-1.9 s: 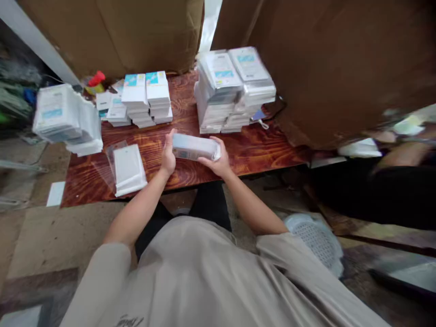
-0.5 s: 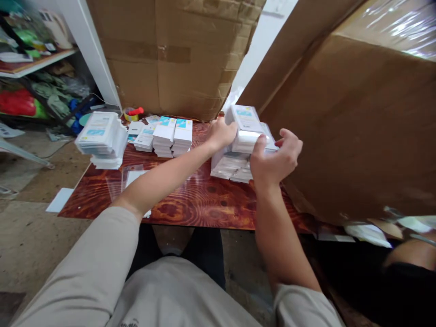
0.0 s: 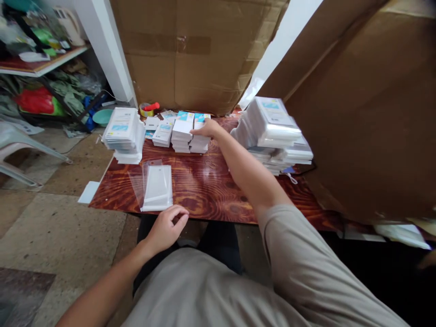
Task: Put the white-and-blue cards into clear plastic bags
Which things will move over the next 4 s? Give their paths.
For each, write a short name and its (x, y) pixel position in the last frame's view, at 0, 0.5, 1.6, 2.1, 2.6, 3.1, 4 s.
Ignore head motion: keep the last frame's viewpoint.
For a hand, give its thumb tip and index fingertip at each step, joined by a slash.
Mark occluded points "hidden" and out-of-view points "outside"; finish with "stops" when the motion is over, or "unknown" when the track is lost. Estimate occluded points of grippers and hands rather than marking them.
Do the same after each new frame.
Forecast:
small stack of white-and-blue cards: (201, 125) (202, 125) (202, 206) (193, 183) (193, 186) (198, 190) (198, 190)
clear plastic bag: hidden hidden hidden hidden (158, 183) (157, 172) (168, 178)
white-and-blue card: hidden hidden hidden hidden (191, 181) (190, 189) (196, 201)
left hand: (187, 213)/(190, 217) (180, 209)/(183, 211) (206, 205)/(193, 191) (197, 182)/(186, 177) (151, 189)/(140, 182) (153, 183)/(148, 180) (174, 177)/(166, 184)
right hand: (192, 136)/(203, 121) (198, 129)/(211, 120) (215, 156)/(212, 155) (201, 172)/(201, 174) (194, 201)/(190, 191) (197, 206)/(195, 205) (208, 200)/(209, 208)

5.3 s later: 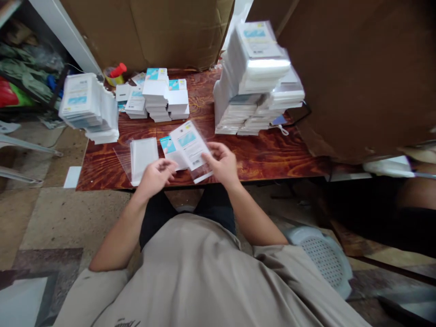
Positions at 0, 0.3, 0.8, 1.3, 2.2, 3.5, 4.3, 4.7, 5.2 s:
clear plastic bag: (192, 150) (201, 153) (197, 155) (197, 155) (197, 155) hidden hidden hidden hidden
white-and-blue card: (190, 145) (202, 150) (199, 152) (199, 152) (199, 152) hidden hidden hidden hidden
clear plastic bag: (144, 160) (144, 160) (141, 161) (132, 145) (152, 164) (203, 153) (197, 154) stops
white-and-blue card: hidden (175, 152) (174, 153) (176, 156) (191, 175) (203, 151) (198, 152) stops
clear plastic bag: hidden hidden hidden hidden hidden (145, 159) (127, 147) (135, 149) (157, 151)
white-and-blue card: hidden hidden hidden hidden hidden (175, 154) (178, 157) (181, 161) (170, 159)
left hand: (174, 163)/(172, 166) (140, 160)/(128, 159) (136, 163)/(130, 164) (130, 146)/(129, 148) (157, 148)/(156, 153) (142, 162)/(130, 158) (133, 144)/(130, 151) (151, 146)/(147, 151) (171, 161)/(168, 156)
right hand: (203, 154)/(206, 147) (203, 156)/(207, 148) (180, 171)/(179, 169) (187, 161)/(184, 162) (207, 170)/(211, 178) (209, 156)/(213, 150) (186, 166)/(185, 170) (193, 160)/(195, 168) (185, 173)/(190, 184)

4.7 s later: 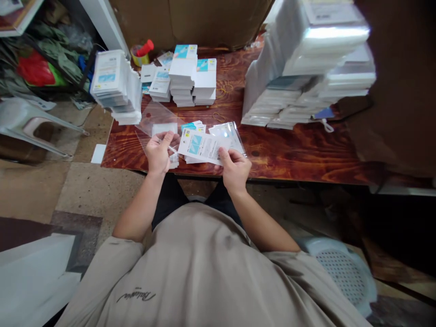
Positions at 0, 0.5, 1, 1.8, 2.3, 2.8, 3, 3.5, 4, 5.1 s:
clear plastic bag: (158, 130) (181, 133) (202, 146) (228, 141) (228, 141) (228, 141) (228, 141) hidden hidden hidden
white-and-blue card: (202, 147) (193, 143) (199, 141) (226, 139) (226, 139) (226, 139) (226, 139) hidden hidden hidden
clear plastic bag: hidden hidden (164, 143) (160, 134) (157, 127) (170, 131) (195, 143) (226, 144) stops
white-and-blue card: hidden hidden hidden (194, 141) (202, 156) (199, 151) (194, 142) (225, 142) stops
clear plastic bag: hidden hidden hidden hidden hidden hidden hidden (165, 146) (156, 134) (168, 132)
left hand: (173, 129)/(168, 134) (194, 145)/(190, 141) (195, 150)/(191, 151) unknown
right hand: (216, 147)/(216, 156) (207, 160)/(210, 172) (220, 148)/(222, 140) (201, 162)/(200, 164) (220, 153)/(222, 161) (207, 167)/(210, 166) (209, 163)/(215, 148) (230, 146)/(236, 143) (201, 161)/(199, 162) (197, 163)/(199, 163)

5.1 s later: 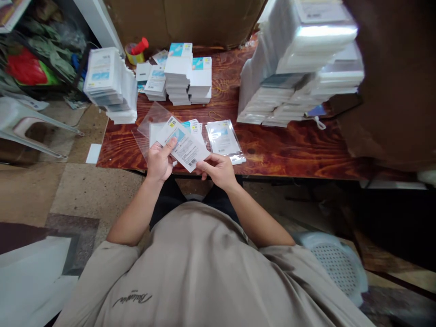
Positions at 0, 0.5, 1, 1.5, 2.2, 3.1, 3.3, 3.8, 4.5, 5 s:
clear plastic bag: (163, 130) (222, 140) (226, 140) (226, 140) (226, 140) hidden hidden hidden hidden hidden
white-and-blue card: (183, 144) (224, 135) (226, 135) (226, 135) (226, 135) hidden hidden hidden hidden hidden
clear plastic bag: hidden (162, 144) (155, 139) (142, 124) (155, 125) (218, 130) (223, 141) (222, 135) stops
white-and-blue card: hidden (190, 140) (189, 140) (188, 140) (202, 147) (217, 126) (222, 138) stops
clear plastic bag: hidden hidden hidden hidden hidden hidden (162, 144) (160, 141) (147, 127) (152, 126)
white-and-blue card: hidden hidden hidden hidden hidden hidden (190, 140) (191, 138) (223, 146) (192, 143)
left hand: (181, 140)/(178, 136) (163, 142)/(153, 138) (151, 137)/(151, 141) (147, 124)/(146, 132) (164, 126)/(161, 133) unknown
right hand: (194, 161)/(196, 161) (230, 140)/(237, 132) (192, 160)/(192, 160) (199, 155)/(198, 159) (220, 141)/(220, 147) (228, 136)/(231, 138) (233, 141)/(236, 141) (195, 160)/(195, 160) (235, 153)/(235, 159) (213, 150)/(215, 157)

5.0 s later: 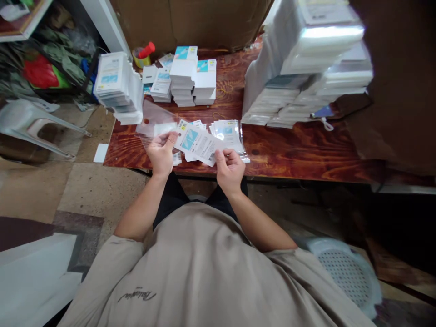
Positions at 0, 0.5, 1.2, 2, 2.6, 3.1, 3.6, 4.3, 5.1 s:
clear plastic bag: (159, 125) (189, 143) (226, 135) (226, 135) (226, 135) (226, 135) hidden hidden hidden
white-and-blue card: (198, 143) (187, 137) (225, 133) (225, 133) (225, 133) (225, 133) hidden hidden hidden
clear plastic bag: hidden hidden (165, 141) (149, 120) (159, 131) (165, 126) (220, 133) (228, 134) (228, 134)
white-and-blue card: hidden hidden (195, 139) (196, 146) (208, 152) (199, 146) (219, 129) (227, 132) (227, 132)
clear plastic bag: hidden hidden hidden hidden hidden hidden (168, 143) (166, 140) (151, 122)
white-and-blue card: hidden hidden hidden hidden hidden hidden (194, 139) (194, 139) (205, 150)
left hand: (176, 128)/(172, 133) (199, 149)/(194, 146) (159, 143)/(155, 144) (158, 122)/(157, 129) (173, 123)/(172, 129) (183, 134)/(181, 135) (177, 142)/(169, 141) (163, 142)/(159, 143) (166, 125)/(162, 131)
right hand: (218, 150)/(220, 157) (204, 156)/(211, 142) (196, 161)/(197, 157) (220, 147)/(221, 154) (228, 150)/(231, 158) (213, 160)/(210, 165) (230, 141)/(234, 134) (198, 159)/(198, 159) (224, 147)/(224, 152)

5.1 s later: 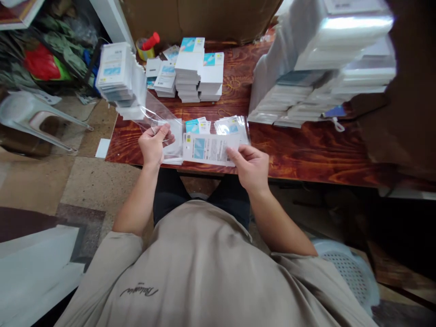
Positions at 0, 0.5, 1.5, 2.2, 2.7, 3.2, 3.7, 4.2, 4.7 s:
clear plastic bag: (154, 118) (165, 120) (174, 126) (233, 138) (238, 144) stops
white-and-blue card: (210, 149) (213, 143) (194, 142) (234, 134) stops
clear plastic bag: hidden hidden hidden (170, 139) (166, 139) (163, 133) (160, 124) (165, 116) (197, 132)
white-and-blue card: hidden hidden hidden (198, 137) (198, 137) (198, 136) (215, 129) (208, 136) (195, 127)
left hand: (169, 121)/(165, 128) (180, 126)/(174, 131) (193, 141)/(187, 134) (169, 143)/(159, 139) (164, 143)/(158, 140) unknown
right hand: (229, 146)/(229, 151) (231, 144)/(229, 150) (209, 157)/(212, 158) (230, 142)/(239, 131) (203, 155)/(202, 155) (203, 155)/(202, 157) (234, 134)/(226, 141) (224, 145)/(217, 153) (208, 154)/(215, 132)

